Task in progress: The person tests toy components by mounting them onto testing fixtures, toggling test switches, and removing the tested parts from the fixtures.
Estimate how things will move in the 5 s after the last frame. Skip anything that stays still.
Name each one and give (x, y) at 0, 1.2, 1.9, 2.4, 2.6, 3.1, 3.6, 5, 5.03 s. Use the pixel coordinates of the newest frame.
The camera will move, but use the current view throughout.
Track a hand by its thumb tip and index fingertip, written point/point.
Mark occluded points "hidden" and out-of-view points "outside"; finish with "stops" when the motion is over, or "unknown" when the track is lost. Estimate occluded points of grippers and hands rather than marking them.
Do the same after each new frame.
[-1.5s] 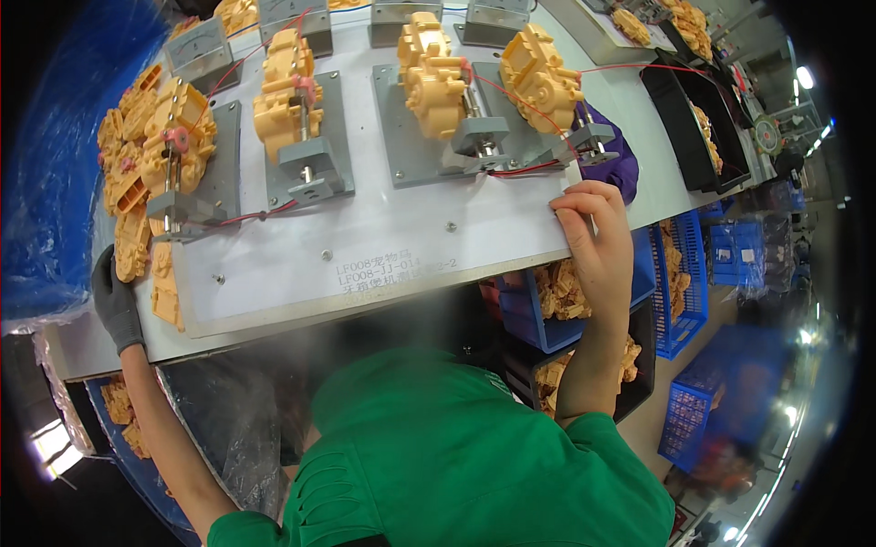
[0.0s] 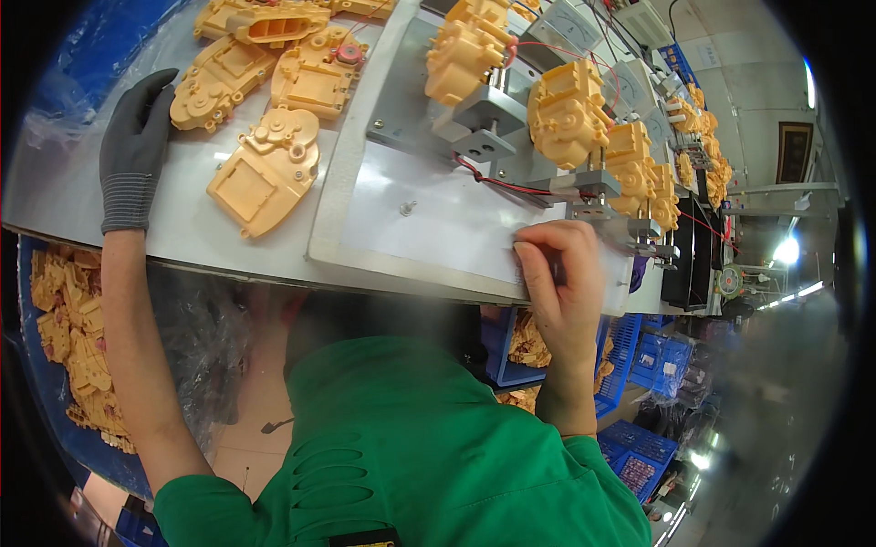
left hand: (165, 91)/(167, 74) (147, 100)/(158, 79) (135, 98)/(142, 81) stops
right hand: (519, 252)/(527, 234) (406, 232)/(411, 210) (395, 241)/(397, 216) (397, 236)/(403, 225) (397, 231)/(402, 208) (397, 228)/(399, 213) (397, 225)/(399, 216) (397, 238)/(404, 232) (398, 237)/(404, 232)

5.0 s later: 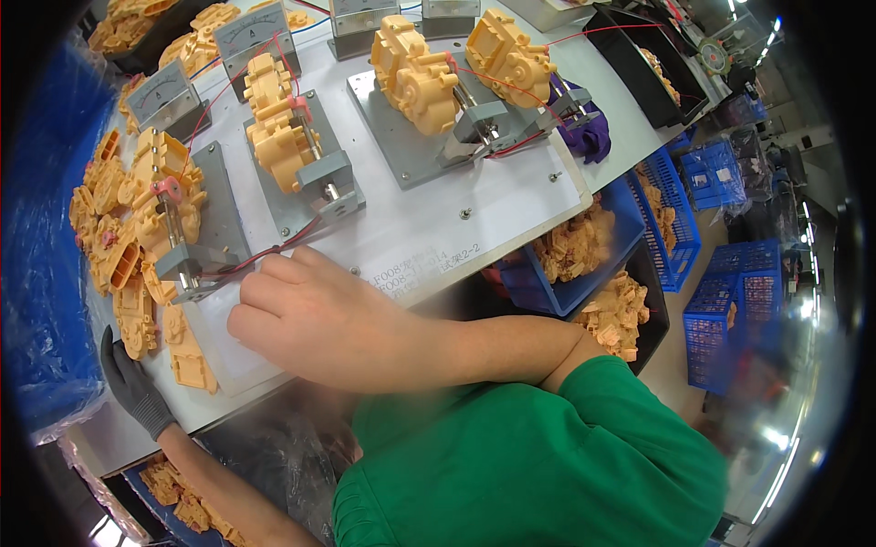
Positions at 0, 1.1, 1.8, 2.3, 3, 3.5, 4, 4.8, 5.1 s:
yellow toy gearbox: (164, 191) (164, 172) (502, 284) hidden hidden hidden hidden hidden hidden
left hand: (114, 344)/(108, 328) (189, 159)/(146, 131) (456, 359)/(435, 220) (170, 369)/(123, 312) (207, 362)/(172, 344) (209, 397)/(171, 361) (204, 398)/(164, 370) (190, 406)/(172, 356) (225, 351)/(172, 351)
right hand: (275, 338)/(273, 333) (246, 353)/(197, 298) (526, 299)/(482, 256) (582, 226)/(573, 221) (358, 290)/(357, 271) (379, 300)/(362, 278) (381, 300)/(361, 274) (369, 291)/(359, 277) (368, 289)/(359, 276)

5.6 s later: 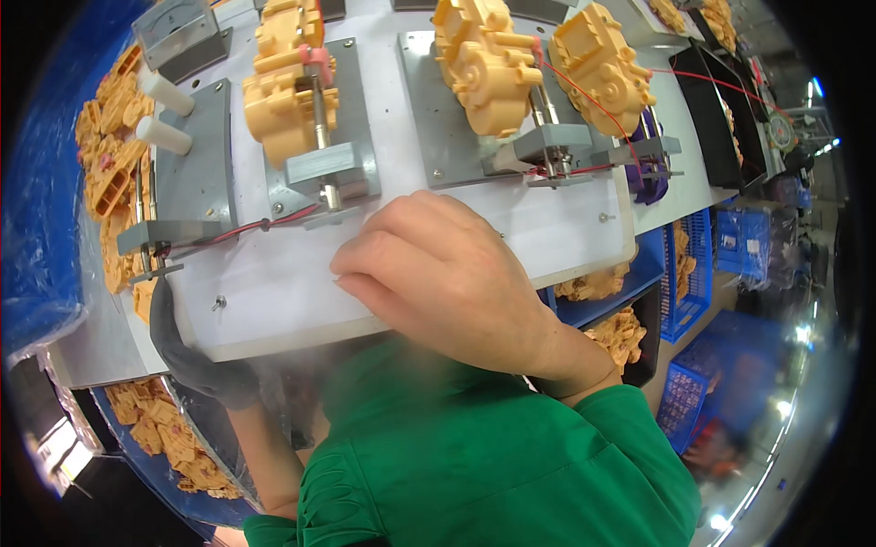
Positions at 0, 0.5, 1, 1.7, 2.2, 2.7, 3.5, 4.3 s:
left hand: (183, 333)/(158, 289) (165, 348)/(160, 285) unknown

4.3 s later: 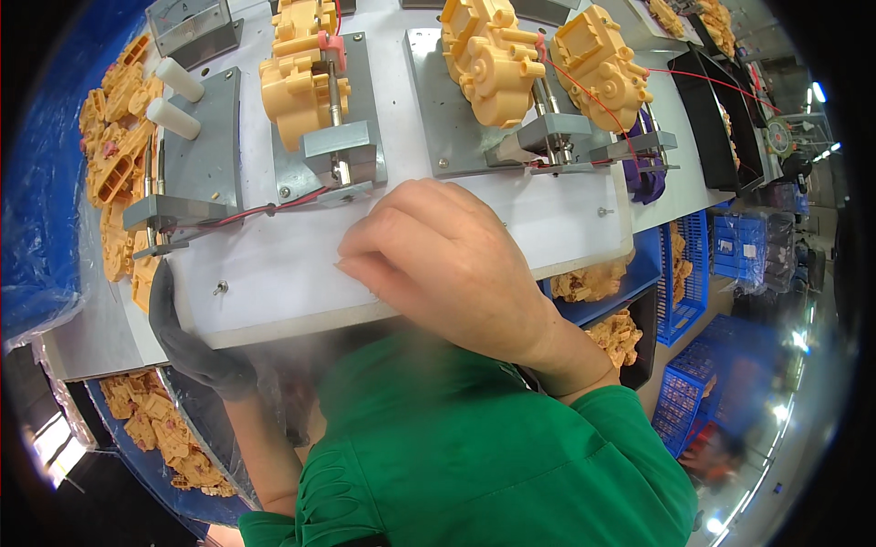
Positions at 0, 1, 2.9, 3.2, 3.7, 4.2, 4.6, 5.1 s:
left hand: (168, 330)/(160, 271) (163, 321)/(165, 261) (165, 322)/(164, 266) (168, 322)/(166, 266) (167, 321)/(167, 261) (163, 315)/(175, 253) unknown

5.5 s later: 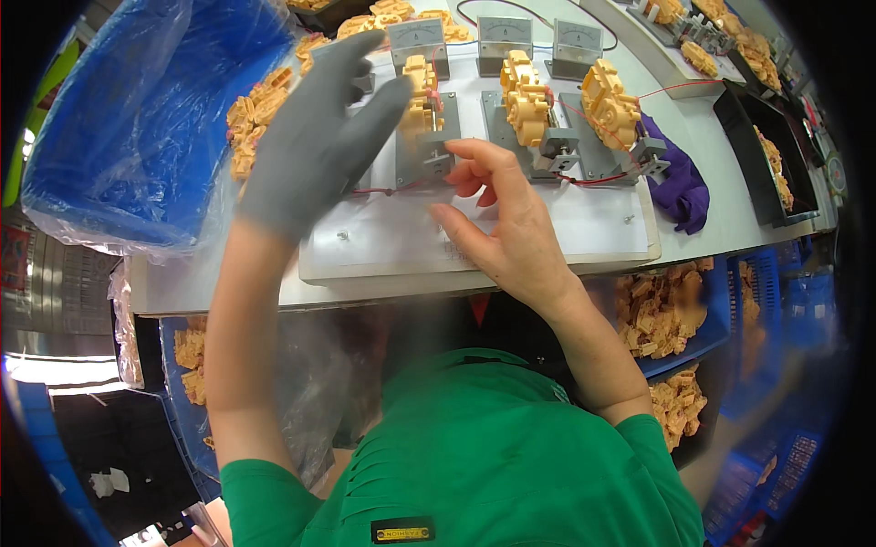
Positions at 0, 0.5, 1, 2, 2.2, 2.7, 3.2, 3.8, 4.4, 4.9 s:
yellow toy gearbox: (422, 98) (418, 67) (125, 193) hidden hidden hidden hidden hidden hidden hidden
yellow toy gearbox: (526, 98) (526, 98) (526, 98) (526, 98) (526, 98) (526, 98) (526, 98) (450, 17) hidden hidden
left hand: (398, 89)/(371, 39) (445, 107)/(417, 50) (119, 204)/(92, 175) (269, 245)/(266, 221) (270, 250)/(270, 225) (266, 261)/(274, 231) (319, 157)/(306, 97) (395, 34)/outside (177, 346)/(155, 340) (366, 297)/(356, 234)
right hand: (439, 214)/(452, 149) (430, 229)/(429, 166) (493, 246)/(496, 200) (538, 229)/(553, 220) (543, 228)/(551, 216) (542, 232)/(550, 222) (560, 198)/(582, 152) (545, 208)/(555, 167) (627, 221)/(633, 216) (628, 221)/(632, 216)

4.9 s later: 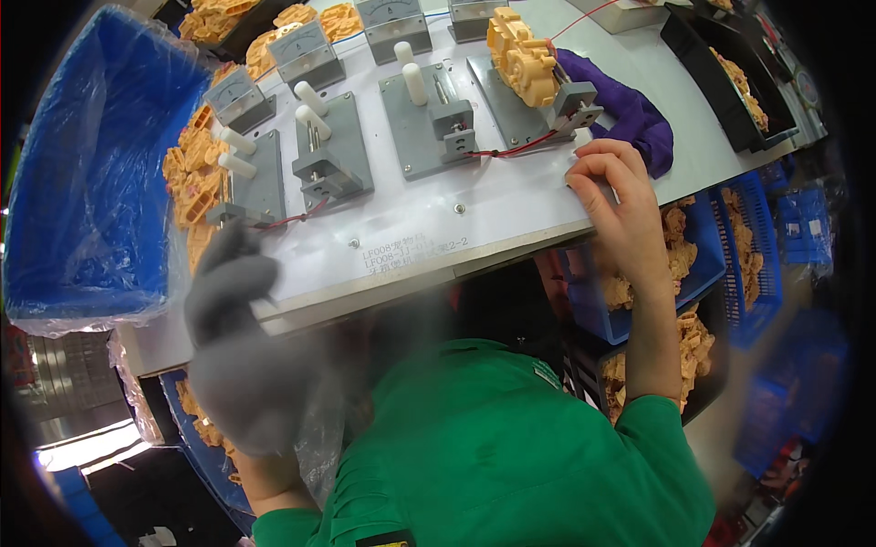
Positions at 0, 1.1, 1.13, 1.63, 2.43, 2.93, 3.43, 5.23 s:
yellow toy gearbox: (523, 56) (523, 56) (523, 56) (523, 56) outside (175, 412) hidden hidden
yellow toy gearbox: (219, 272) (219, 272) (219, 272) (219, 272) (219, 272) (219, 272) (219, 272) (148, 237)
left hand: (275, 346)/(237, 298) (467, 314)/(507, 279) (462, 308)/(501, 271) (436, 164)/(490, 69) outside (171, 414)/(167, 417) (205, 298)/(179, 277) (159, 252)/(129, 222)
right hand: (576, 181)/(580, 174) (564, 192)/(569, 180) (563, 193)/(569, 181) (575, 157)/(597, 110) (581, 121)/(587, 100) (623, 105)/(622, 80) (630, 111)/(650, 79) (263, 280)/(249, 240)

